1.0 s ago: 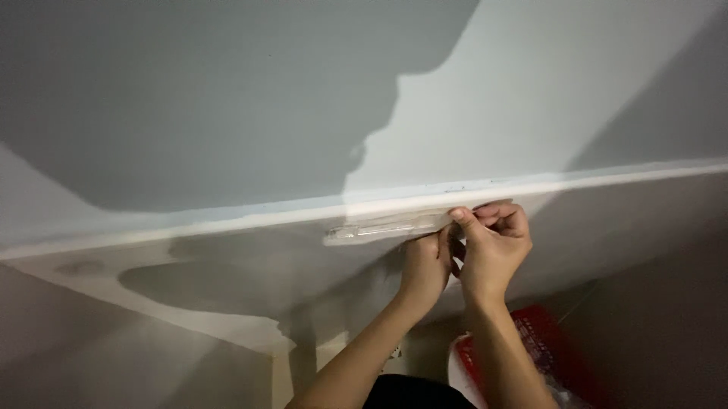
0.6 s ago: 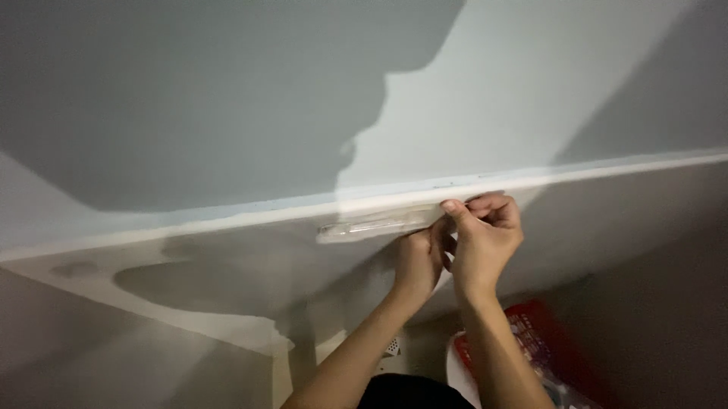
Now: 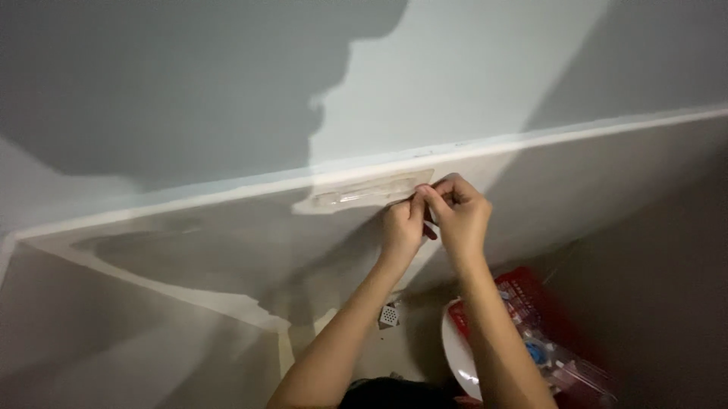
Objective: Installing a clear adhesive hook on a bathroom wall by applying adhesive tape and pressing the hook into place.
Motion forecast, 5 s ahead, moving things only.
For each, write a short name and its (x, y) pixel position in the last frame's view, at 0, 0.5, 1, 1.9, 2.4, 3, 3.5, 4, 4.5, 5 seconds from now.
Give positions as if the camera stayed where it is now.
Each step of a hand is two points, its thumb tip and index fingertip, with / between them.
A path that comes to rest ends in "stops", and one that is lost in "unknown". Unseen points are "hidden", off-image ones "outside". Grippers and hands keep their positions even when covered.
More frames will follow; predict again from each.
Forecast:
clear plastic shelf tray: (554, 364) (554, 364) (554, 364) (554, 364) (554, 364) (554, 364) (554, 364) (531, 354) (529, 361) (543, 358)
tape roll with blue center: (535, 353) (535, 353) (535, 353) (535, 353) (535, 353) (535, 353) (535, 353) (509, 348) (499, 346) (519, 347)
clear adhesive backing film: (430, 204) (428, 209) hidden hidden hidden (500, 310) hidden hidden hidden hidden
left hand: (423, 191)/(433, 214) (409, 202)/(418, 227) (402, 229)/(420, 190) (425, 215)/(428, 187) (415, 235)/(418, 194) (447, 210)/(453, 169) (448, 351)/(446, 325) (431, 330)/(423, 313) (425, 326)/(421, 327) (451, 324)/(444, 316)
right hand: (423, 187)/(431, 194) (437, 186)/(441, 199) (412, 225)/(422, 193) (432, 206)/(440, 167) (436, 200)/(441, 176) (509, 301)/(498, 291) outside (511, 372)/(513, 371) (507, 369)/(510, 370) (510, 372)/(518, 377)

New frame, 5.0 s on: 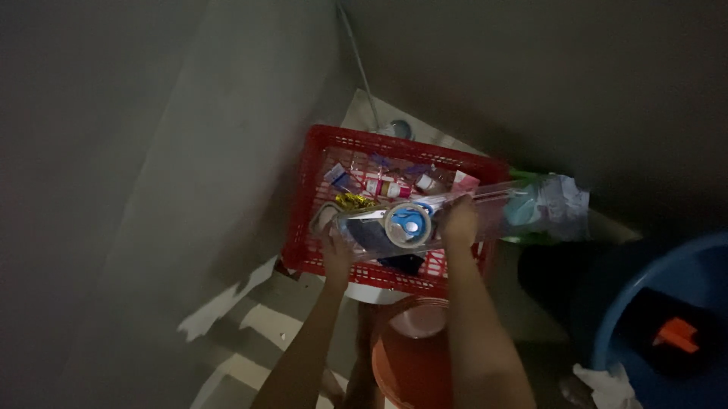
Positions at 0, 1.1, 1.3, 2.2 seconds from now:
clear plastic shelf tray: (441, 218) (425, 272) (416, 287) (409, 327)
tape roll with blue center: (407, 225) (388, 271) (384, 286) (426, 345)
left hand: (338, 233)/(332, 219) (308, 267)/(294, 253) (295, 284)/(286, 268) (292, 304)/(279, 289)
right hand: (447, 203)/(459, 200) (397, 251)/(419, 241) (400, 272)/(412, 248) (450, 319)/(454, 305)

